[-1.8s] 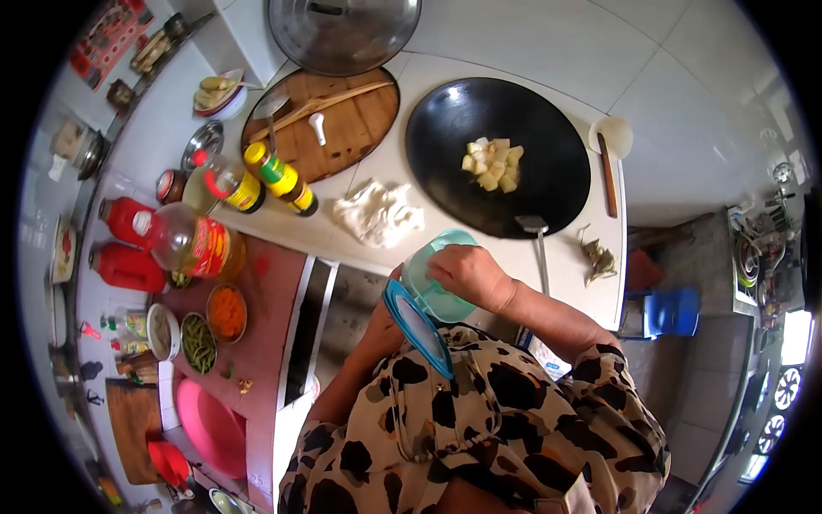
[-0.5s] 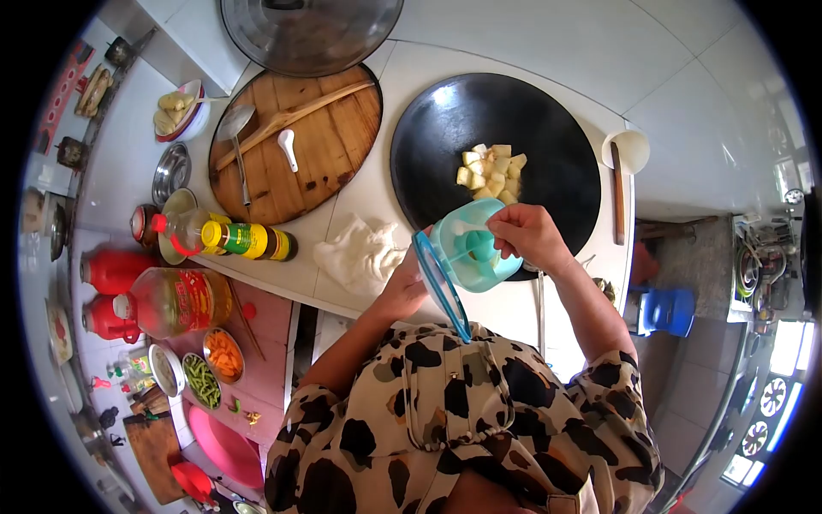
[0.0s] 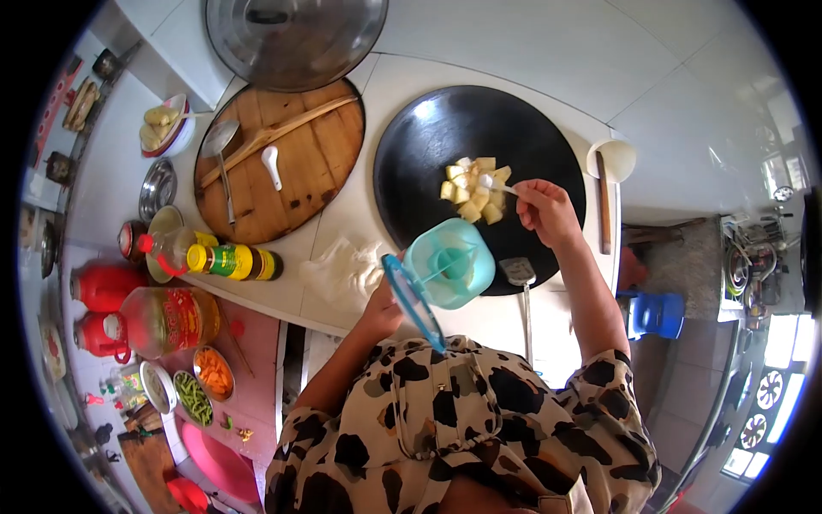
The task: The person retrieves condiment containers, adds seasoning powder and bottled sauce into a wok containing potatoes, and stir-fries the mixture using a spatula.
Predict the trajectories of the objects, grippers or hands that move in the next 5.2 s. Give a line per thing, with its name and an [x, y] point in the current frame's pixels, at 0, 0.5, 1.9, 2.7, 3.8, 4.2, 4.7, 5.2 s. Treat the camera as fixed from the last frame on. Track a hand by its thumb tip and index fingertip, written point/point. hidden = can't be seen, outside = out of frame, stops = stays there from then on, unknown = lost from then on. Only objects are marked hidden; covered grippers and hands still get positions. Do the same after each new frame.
teal plastic seasoning box with hinged lid: [444, 267] [432, 273] [405, 272] [415, 285] [438, 304] [436, 299] [439, 283] [424, 274]
tiny white seasoning spoon: [496, 185] [535, 149] [533, 165] hidden hidden hidden [473, 235] [514, 172]
left hand: [415, 297]/[409, 258] [410, 304]/[389, 261] [388, 307]/[365, 263] [397, 323]/[375, 266] [412, 331]/[421, 309] [412, 324]/[419, 302] [410, 311]/[397, 270] [401, 306]/[386, 265]
right hand: [520, 186]/[516, 191] [554, 154]/[550, 158] [551, 170]/[547, 176] [425, 259]/[421, 253] [468, 267]/[467, 270] [467, 267]/[463, 266] [501, 235]/[495, 236] [535, 178]/[529, 179]

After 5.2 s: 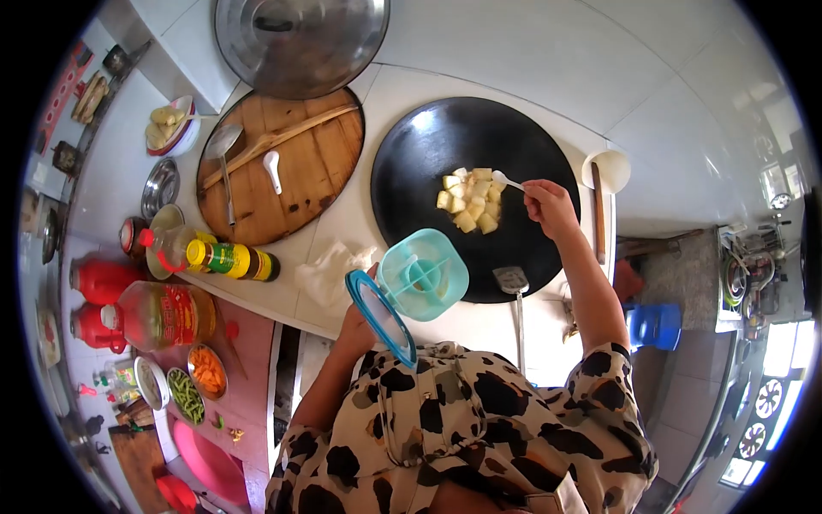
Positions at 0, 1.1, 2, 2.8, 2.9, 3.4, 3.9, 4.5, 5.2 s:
teal plastic seasoning box with hinged lid: [416, 279] [303, 168] stops
sauce bottle with green and yellow label: [236, 260] [236, 260] [237, 248] [347, 353] [351, 364] [355, 377] [279, 318] [258, 274] [257, 284]
yellow bottle cap: [197, 252] [197, 252] [205, 234] [364, 369] [371, 374] [412, 399] [546, 334] stops
metal wok spatula: [519, 311] [519, 311] [519, 311] [519, 311] [519, 311] [519, 311] [519, 311] [502, 329] [545, 230]
left hand: [393, 309]/[380, 270] [302, 180]/[299, 188] [269, 251]/[233, 245] [344, 367]/[343, 336] [348, 379]/[348, 348] [340, 402]/[359, 358] [303, 345]/[293, 310] [288, 283]/[262, 265] [289, 283]/[264, 272]
right hand: [527, 187]/[522, 188] [478, 310]/[475, 300] [395, 357]/[385, 347] [375, 344]/[387, 344] [378, 358]/[391, 358] [404, 381]/[418, 368] [542, 336]/[551, 329] [496, 377]/[497, 358] [557, 209]/[554, 215]

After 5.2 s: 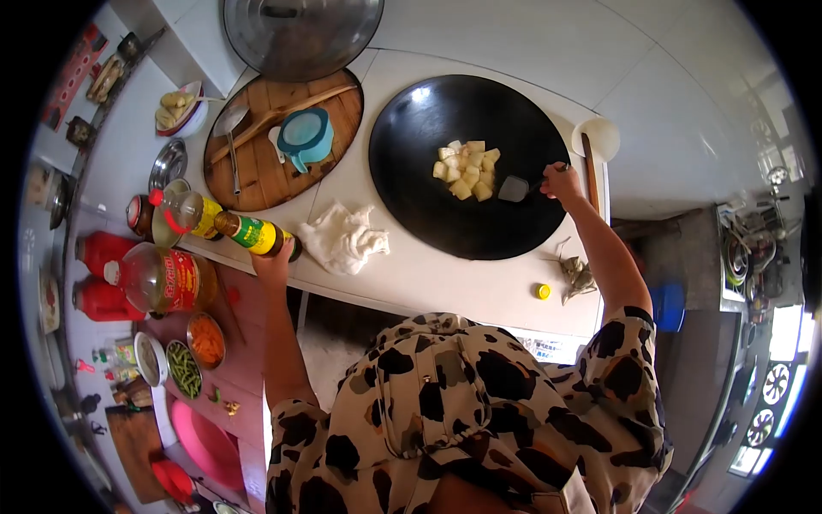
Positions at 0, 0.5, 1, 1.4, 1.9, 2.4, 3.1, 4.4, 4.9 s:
metal wok spatula: [534, 184] [512, 179] [520, 176] [520, 164] [540, 161] [534, 186] [495, 156] [488, 180] [483, 191]
pile of potato chunks: [466, 170] [467, 168] [468, 165] [468, 166] [470, 165] [470, 165] [459, 150] [458, 159] [457, 161]
right hand: [546, 168]/[544, 174] [526, 176]/[522, 178] [545, 179]/[540, 181] [534, 185]/[530, 183] [553, 180]/[550, 179] [549, 170]/[548, 175] [507, 160]/[505, 160] [518, 209]/[515, 209] [515, 227]/[507, 223]

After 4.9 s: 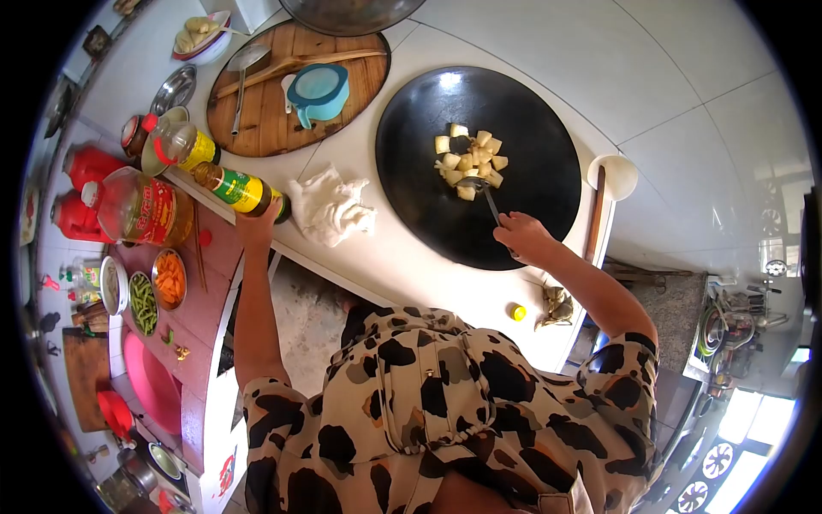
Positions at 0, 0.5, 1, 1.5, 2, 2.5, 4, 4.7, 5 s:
metal wok spatula: [489, 200] [489, 201] [486, 201] [484, 201] [511, 190] [494, 139] [489, 148] [502, 165] [492, 197]
right hand: [510, 243]/[502, 237] [510, 241]/[503, 234] [508, 242]/[501, 237] [502, 233]/[496, 232] [525, 207]/[522, 208] [508, 182]/[501, 174] [507, 133]/[505, 137] [516, 188]/[512, 186] [505, 242]/[500, 236]

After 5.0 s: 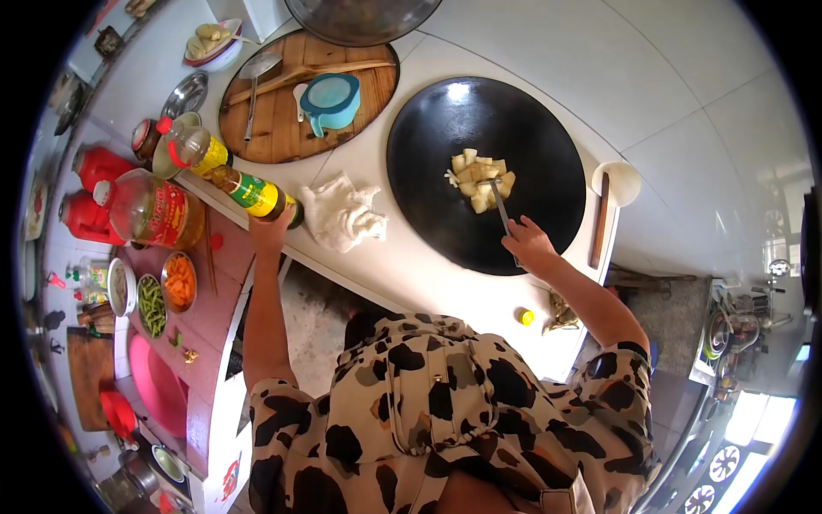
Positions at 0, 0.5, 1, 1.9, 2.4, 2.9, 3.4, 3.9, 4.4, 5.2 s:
sauce bottle with green and yellow label: [257, 197] [259, 196] [259, 195] [401, 148] [425, 155] [438, 152] [462, 144] [471, 143] [480, 134] [478, 148]
metal wok spatula: [500, 204] [531, 195] [536, 187] [526, 207] [530, 233] [503, 268] [501, 276] [502, 275] [504, 275] [556, 259]
left hand: [292, 208]/[275, 195] [292, 209]/[277, 192] [287, 211]/[275, 189] [372, 166]/[377, 136] [386, 162]/[397, 138] [408, 151]/[427, 134] [431, 140]/[452, 126] [441, 133]/[465, 123] [447, 131]/[464, 114] [451, 167]/[454, 137]
right hand: [513, 248]/[508, 242] [557, 196]/[552, 196] [560, 199]/[558, 198] [568, 238]/[552, 242] [526, 279]/[525, 275] [496, 330]/[499, 326] [492, 346]/[492, 341] [492, 346]/[492, 342] [493, 345]/[494, 341] [552, 300]/[552, 296]

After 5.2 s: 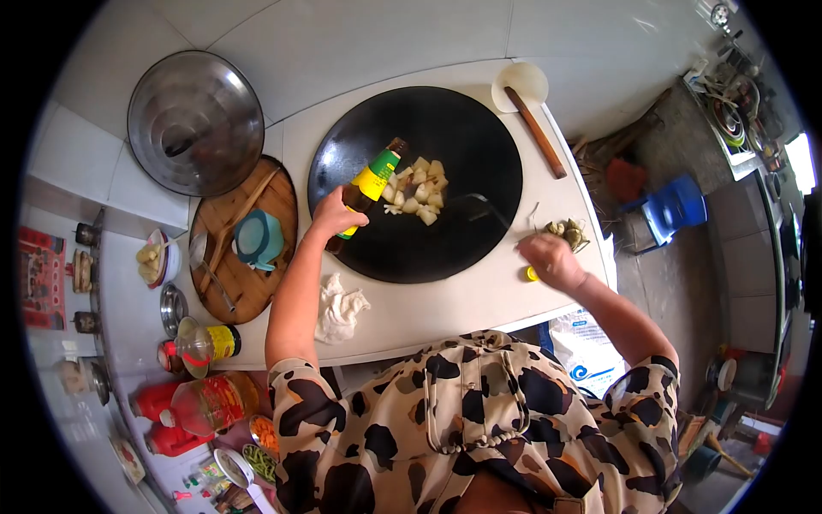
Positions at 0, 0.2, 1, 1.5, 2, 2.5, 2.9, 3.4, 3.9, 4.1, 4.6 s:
sauce bottle with green and yellow label: [369, 186] [362, 187] [350, 196] [304, 243] [231, 340] [222, 339] stops
metal wok spatula: [500, 217] [512, 181] [469, 149] [474, 142] [458, 180] [462, 203] [431, 204] [412, 175] [437, 165] [464, 176] [432, 177]
left hand: [363, 219]/[349, 192] [355, 221]/[344, 194] [341, 232]/[333, 197] [334, 271]/[303, 239] [254, 333]/[231, 334] [243, 330]/[226, 330] [271, 343]/[249, 353] [312, 322]/[297, 309] [315, 321]/[305, 306] [319, 321]/[314, 311] [320, 321]/[318, 313]
right hand: [525, 253]/[521, 251] [563, 176]/[547, 184] [552, 131]/[531, 143] [560, 128]/[543, 133] [482, 159]/[483, 169] [475, 170]/[480, 177] [456, 196]/[453, 196] [428, 172]/[427, 179] [443, 157]/[445, 161] [476, 147]/[477, 150] [452, 166]/[449, 169]

